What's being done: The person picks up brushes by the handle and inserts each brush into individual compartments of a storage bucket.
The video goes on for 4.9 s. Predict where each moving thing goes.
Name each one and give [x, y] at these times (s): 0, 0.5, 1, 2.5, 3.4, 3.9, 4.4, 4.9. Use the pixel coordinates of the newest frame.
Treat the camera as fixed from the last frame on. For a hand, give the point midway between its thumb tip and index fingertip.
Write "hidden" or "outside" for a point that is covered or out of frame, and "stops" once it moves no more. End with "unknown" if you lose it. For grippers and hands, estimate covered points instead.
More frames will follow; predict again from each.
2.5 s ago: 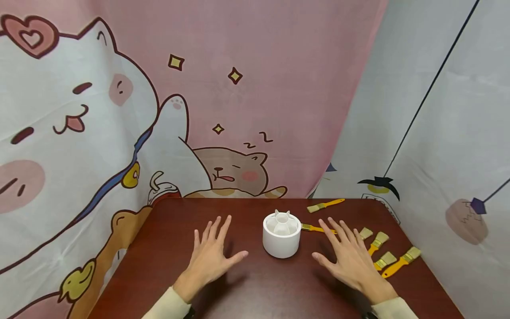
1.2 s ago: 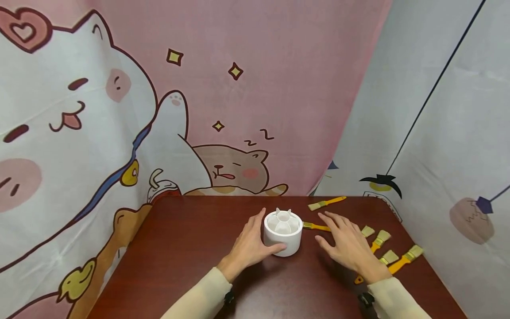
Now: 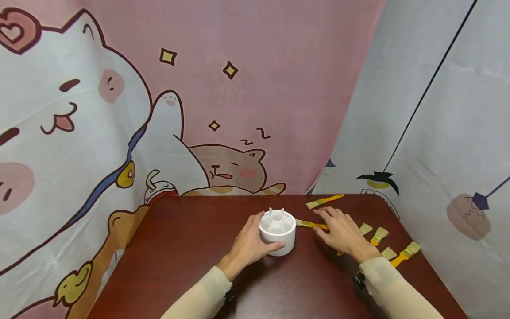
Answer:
white round compartment storage bucket: [277, 232] [270, 235] [263, 238] stops
yellow-handled paint brush: [312, 225] [312, 225] [312, 225] [302, 223] [302, 222] [302, 225] [303, 223] [302, 219]
left hand: [280, 228] [272, 231] [266, 234] [263, 229] stops
right hand: [320, 220] [320, 220] [318, 222] [311, 223] [311, 224] [311, 226] [312, 225] [311, 221]

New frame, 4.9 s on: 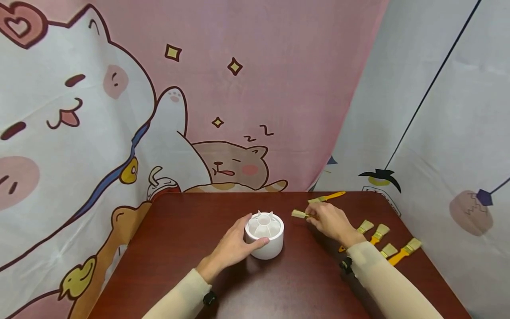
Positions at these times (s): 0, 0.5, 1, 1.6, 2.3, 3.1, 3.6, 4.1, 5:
yellow-handled paint brush: [305, 215] [304, 211] [302, 209] [299, 206] [292, 204] [278, 214] [277, 219] [274, 224] [274, 229]
right hand: [313, 218] [312, 215] [309, 213] [305, 210] [298, 209] [285, 216] [283, 221] [279, 226] [282, 234]

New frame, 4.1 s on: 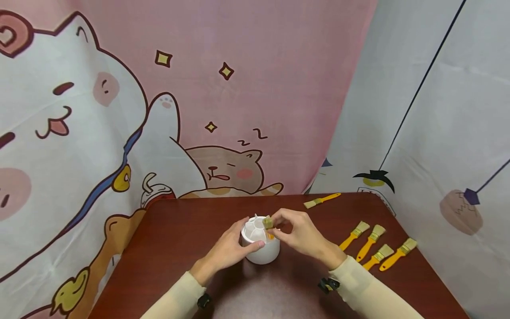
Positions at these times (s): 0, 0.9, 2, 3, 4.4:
yellow-handled paint brush: [269, 229] [269, 233] [270, 235] [270, 235] [258, 236]
right hand: [274, 230] [277, 238] [284, 235] [293, 236] [329, 230]

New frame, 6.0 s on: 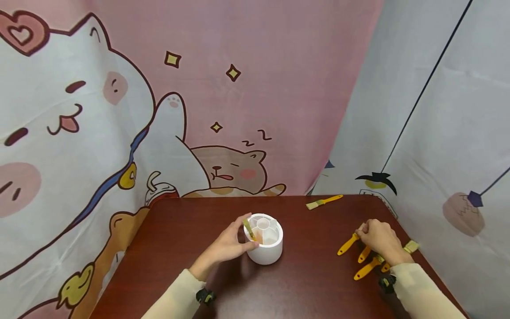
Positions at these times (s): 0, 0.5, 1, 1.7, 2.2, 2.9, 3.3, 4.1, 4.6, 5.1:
yellow-handled paint brush: [355, 237] [352, 237] [350, 235] [350, 233] [347, 231] [339, 228] [334, 226] [316, 224] [310, 222] [304, 217]
right hand: [368, 237] [365, 240] [362, 235] [355, 232] [352, 227] [343, 223] [336, 223] [320, 221] [315, 222] [311, 220]

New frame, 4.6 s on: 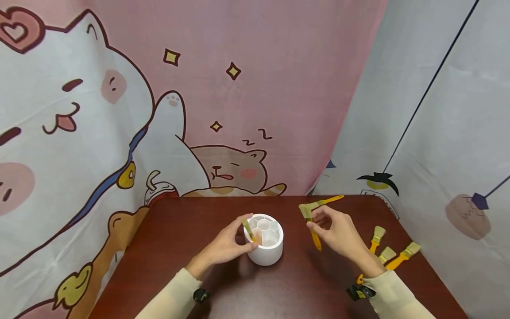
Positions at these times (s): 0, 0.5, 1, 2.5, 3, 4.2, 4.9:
yellow-handled paint brush: [311, 224] [305, 220] [299, 219] [283, 222] [276, 227] [266, 238] [267, 241]
right hand: [316, 223] [311, 221] [307, 220] [289, 225] [281, 230] [272, 243] [274, 245]

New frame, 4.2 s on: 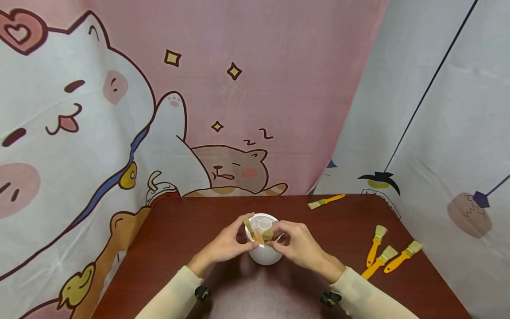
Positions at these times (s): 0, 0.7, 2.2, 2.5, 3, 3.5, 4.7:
yellow-handled paint brush: [268, 237] [268, 240] [265, 241] [265, 241] [265, 241] [259, 240] [255, 239]
right hand: [274, 242] [275, 244] [291, 240] [297, 233] [312, 226] [329, 226] [354, 223]

